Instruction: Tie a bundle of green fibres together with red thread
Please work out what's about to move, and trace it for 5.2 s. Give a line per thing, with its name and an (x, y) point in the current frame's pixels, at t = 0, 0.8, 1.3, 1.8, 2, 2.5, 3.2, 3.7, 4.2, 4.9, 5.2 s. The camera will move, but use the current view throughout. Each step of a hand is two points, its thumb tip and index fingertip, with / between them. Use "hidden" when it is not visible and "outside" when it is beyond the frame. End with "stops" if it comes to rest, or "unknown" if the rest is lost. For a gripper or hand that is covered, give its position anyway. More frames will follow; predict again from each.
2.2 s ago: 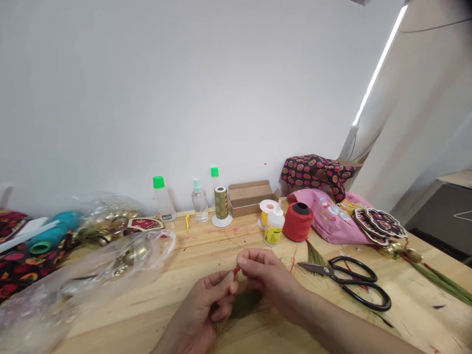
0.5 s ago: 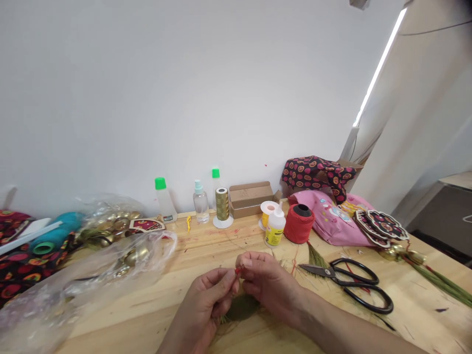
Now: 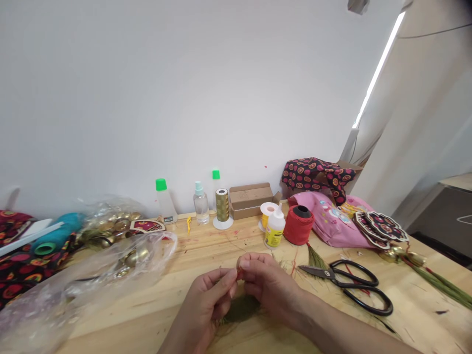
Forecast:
green tassel with red thread: (239, 274) (234, 273) (223, 278) (223, 282) (223, 282) (228, 280) (244, 270) (227, 281) (213, 290) (209, 274) (211, 270)
black scissors: (342, 281) (342, 281) (342, 281) (342, 281) (342, 281) (342, 281) (342, 281) (341, 281) (368, 287) (333, 268) (354, 261)
left hand: (240, 270)/(235, 290) (235, 268)/(239, 285) (241, 275)/(240, 269) (240, 278)/(244, 271) (241, 279)/(245, 274) (238, 273)/(242, 281) (248, 277)/(258, 266) unknown
right hand: (241, 265)/(244, 271) (240, 260)/(239, 273) (243, 260)/(247, 266) (242, 266)/(245, 274) (244, 265)/(247, 271) (242, 263)/(246, 271) (237, 263)/(243, 268) (367, 282)/(355, 270) (374, 296)/(359, 269) (335, 273)/(308, 254) (359, 267)/(328, 242)

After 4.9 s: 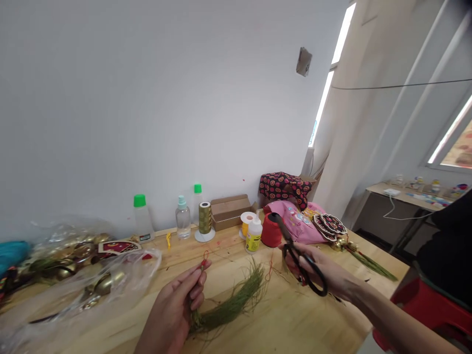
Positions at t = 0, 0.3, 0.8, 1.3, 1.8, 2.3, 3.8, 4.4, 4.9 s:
green tassel with red thread: (199, 280) (201, 277) (205, 280) (207, 276) (208, 275) (209, 276) (203, 279) (212, 279) (275, 292)
black scissors: (296, 256) (307, 247) (255, 290) (250, 302) (251, 300) (250, 301) (261, 313) (319, 260) (340, 278)
left hand: (205, 270)/(208, 271) (207, 269)/(212, 266) (210, 268)/(216, 269) (207, 268)/(218, 266) (206, 269)/(218, 264) (209, 270)/(219, 267) (203, 264)/(211, 285) (216, 268)/(222, 278) (255, 292)/(247, 322)
right hand: (298, 259)/(281, 251) (311, 250)/(294, 238) (265, 281)/(238, 294) (259, 285)/(225, 327) (260, 280)/(227, 326) (255, 283)/(227, 316) (261, 335)/(249, 307) (317, 280)/(311, 270) (268, 249)/(262, 265)

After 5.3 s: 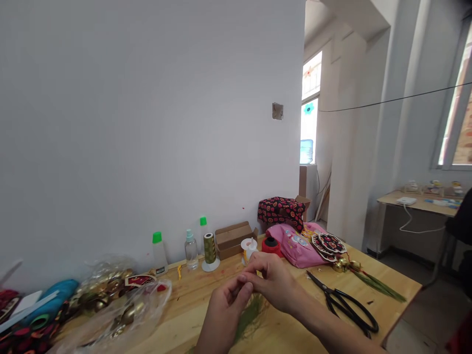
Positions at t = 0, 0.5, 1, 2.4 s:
green tassel with red thread: (246, 293) (283, 335) (298, 287) hidden
right hand: (241, 274)/(239, 284) (272, 296)/(276, 310) (287, 245)/(284, 246) (271, 268)/(270, 274)

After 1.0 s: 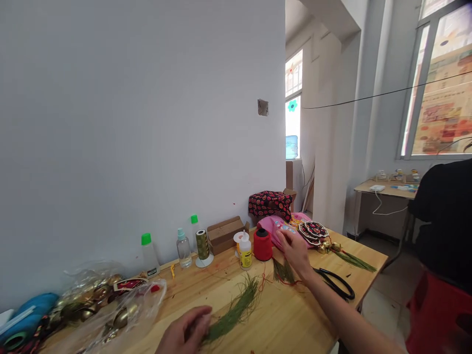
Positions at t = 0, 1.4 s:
left hand: (212, 315)/(216, 311) (216, 324)/(213, 322)
right hand: (278, 233)/(275, 235) (264, 256)/(263, 262)

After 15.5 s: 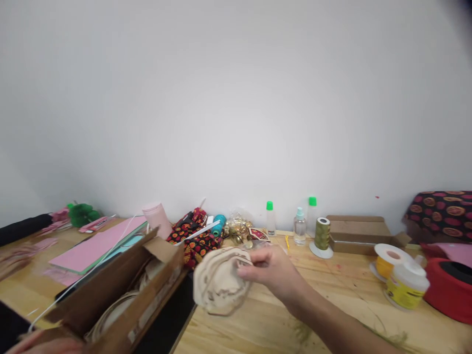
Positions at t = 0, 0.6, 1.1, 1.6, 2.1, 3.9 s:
stack of wooden cutout frames: (222, 280) outside (399, 345) (376, 324) (371, 323) outside
right hand: (237, 275)/(232, 270) (407, 350)/(387, 336) (402, 326)/(385, 316) (403, 314)/(382, 294) (397, 309)/(374, 294) outside/(415, 352)

